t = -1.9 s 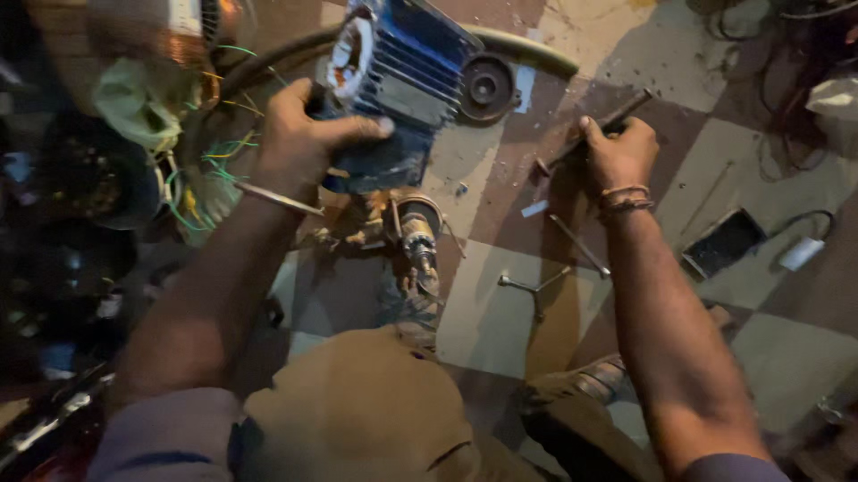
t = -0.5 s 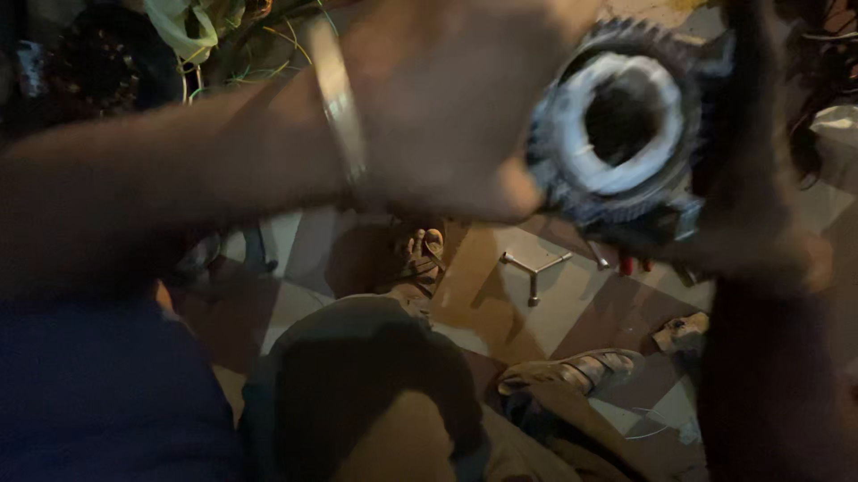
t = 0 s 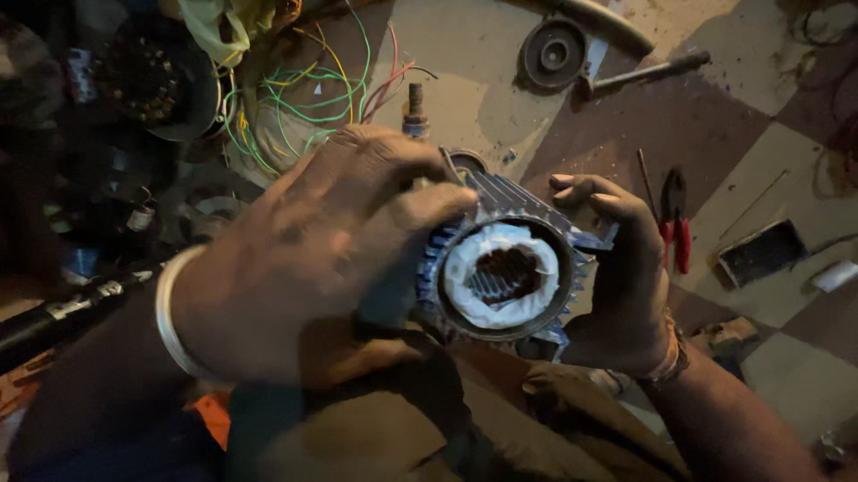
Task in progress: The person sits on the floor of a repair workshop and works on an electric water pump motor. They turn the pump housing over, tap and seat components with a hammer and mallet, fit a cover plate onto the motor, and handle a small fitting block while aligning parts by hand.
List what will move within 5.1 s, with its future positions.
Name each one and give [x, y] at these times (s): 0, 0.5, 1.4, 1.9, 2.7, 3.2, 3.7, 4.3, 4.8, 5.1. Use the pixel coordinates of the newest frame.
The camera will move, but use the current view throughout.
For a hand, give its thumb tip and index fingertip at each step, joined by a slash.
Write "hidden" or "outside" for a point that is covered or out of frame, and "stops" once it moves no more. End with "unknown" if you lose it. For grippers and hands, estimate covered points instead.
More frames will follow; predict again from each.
blue finned motor housing: [499, 261] [515, 219] [497, 212] [493, 207] [492, 214] [497, 220] [506, 222] [501, 222] [489, 212] [478, 211]
left hand: [434, 343]/[481, 166] [420, 266]/[462, 150] [410, 268]/[451, 164] [402, 245]/[445, 160] [420, 258]/[447, 178] [430, 276]/[460, 184] [429, 273]/[464, 182] [417, 277]/[451, 181] [414, 271]/[439, 182] [404, 269]/[429, 172]
right hand: [524, 345]/[612, 195] [533, 293]/[597, 167] [521, 275]/[572, 168] [516, 275]/[566, 162] [512, 277]/[564, 177] [515, 274]/[571, 189] [536, 231]/[578, 186] [512, 271]/[576, 181] [504, 268]/[562, 174] [510, 277]/[542, 162]

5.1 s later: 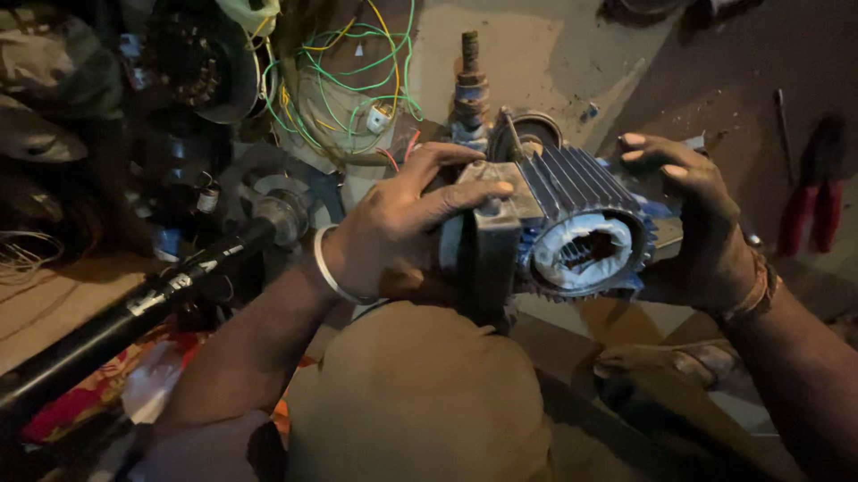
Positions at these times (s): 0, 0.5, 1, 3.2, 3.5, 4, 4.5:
blue finned motor housing: [563, 228] [570, 228] [553, 215] [534, 201] [532, 199] [530, 202] [537, 196]
left hand: [471, 294]/[503, 186] [475, 298]/[504, 189] [464, 282]/[499, 180] [472, 264]/[488, 165] [478, 259]/[488, 164] [478, 240]/[479, 170] [462, 228]/[491, 160]
right hand: [597, 297]/[659, 168] [604, 291]/[666, 165] [589, 279]/[639, 160] [555, 234]/[612, 165] [554, 229]/[605, 161] [553, 236]/[598, 164] [561, 235]/[599, 153]

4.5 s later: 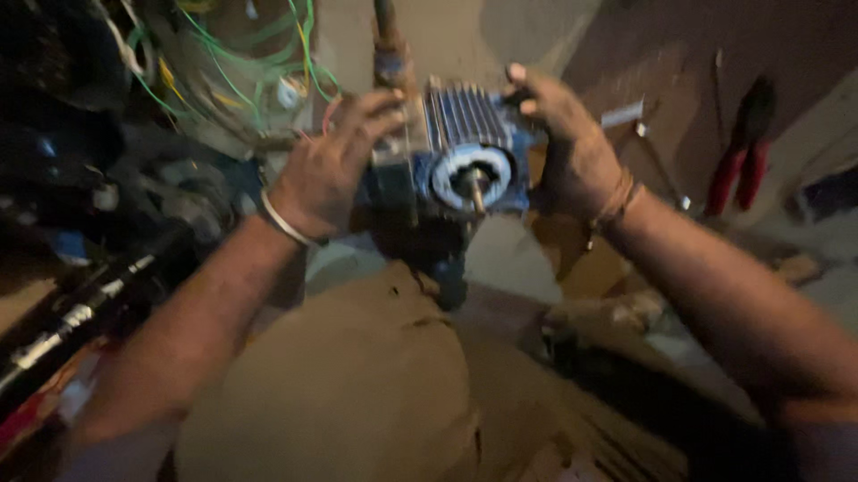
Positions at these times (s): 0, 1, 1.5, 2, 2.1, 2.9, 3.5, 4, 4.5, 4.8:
blue finned motor housing: [460, 150] [483, 186] [495, 197] [469, 163] [474, 160] [520, 94] [515, 95] [525, 92] [529, 88] [531, 86]
rusty pump body with rotor shaft and pipe fitting: [398, 74] [422, 74] [440, 75] [428, 54] [429, 55] [448, 17] hidden hidden hidden hidden
steel rod with flared round head: hidden outside outside outside outside hidden hidden hidden [663, 189] [638, 171]
left hand: [381, 191]/[400, 110] [446, 222]/[371, 94] [445, 231]/[385, 71] [421, 144]/[379, 39] [416, 124]/[380, 30] [447, 73]/[419, 4] [440, 16]/[437, 47] [462, 25]/[427, 50] [442, 0]/[432, 30] outside/[434, 22]
right hand: [492, 191]/[523, 96] [518, 156]/[523, 107] [536, 168]/[534, 124] [532, 131]/[520, 98] [535, 120]/[518, 94] [722, 39]/[686, 25] [772, 87]/[782, 69] [757, 75]/[767, 50] [664, 194]/[679, 169] [660, 166]/[661, 145]

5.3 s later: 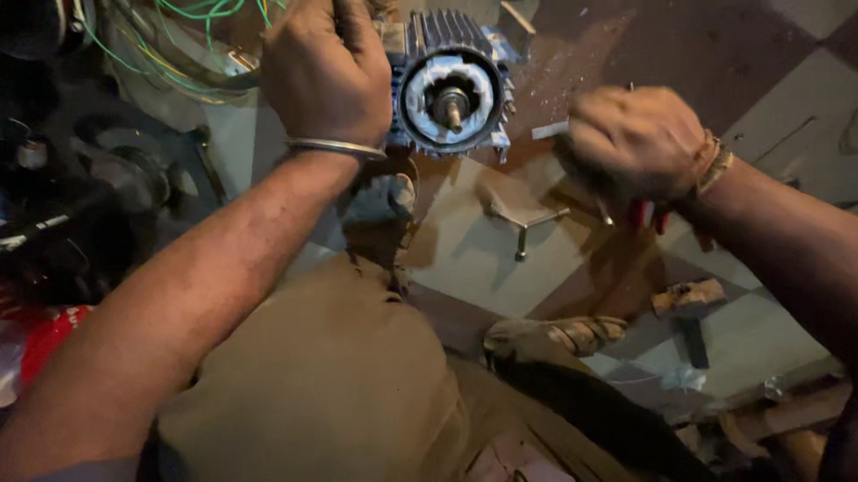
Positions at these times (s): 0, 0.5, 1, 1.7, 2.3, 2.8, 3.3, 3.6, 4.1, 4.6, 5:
steel rod with flared round head: [550, 167] [553, 148] [618, 65] [647, 94] [675, 25] [605, 62] stops
left hand: outside/[351, 17] outside outside/[346, 15] outside/[349, 9] outside/[349, 10] [323, 159]/[304, 114] [377, 134]/[391, 117] [389, 128]/[398, 106] [396, 117]/[423, 73] [417, 101]/[422, 83] [276, 122]/[271, 126]
right hand: [574, 165]/[579, 141] [584, 152]/[595, 140] [597, 108]/[595, 99] [586, 106]/[577, 114] [657, 36]/[667, 54] [495, 134]/[516, 115] [506, 129]/[497, 121] [492, 125]/[467, 123] [498, 121]/[497, 109] [465, 92]/[475, 88] [424, 172]/[464, 55]

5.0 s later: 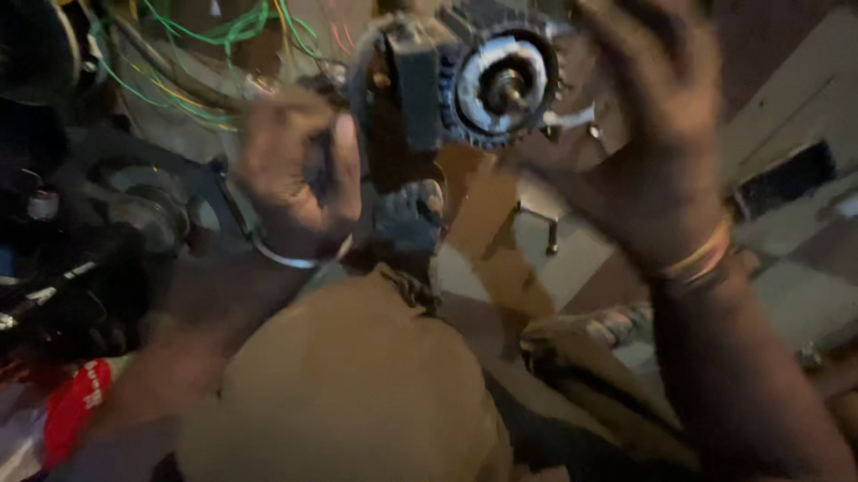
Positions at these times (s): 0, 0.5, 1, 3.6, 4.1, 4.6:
small sledgehammer with black handle: [729, 278] [729, 278] [729, 278] [729, 278] [730, 276] [776, 210]
left hand: [340, 118]/[332, 125] [402, 114]/[383, 78] [342, 53]/[375, 70] unknown
right hand: [510, 147]/[568, 10] [522, 100]/[527, 91] [522, 90]/[532, 93] [856, 186]/[848, 201] [713, 287]/[730, 285] [714, 253]/[709, 244]

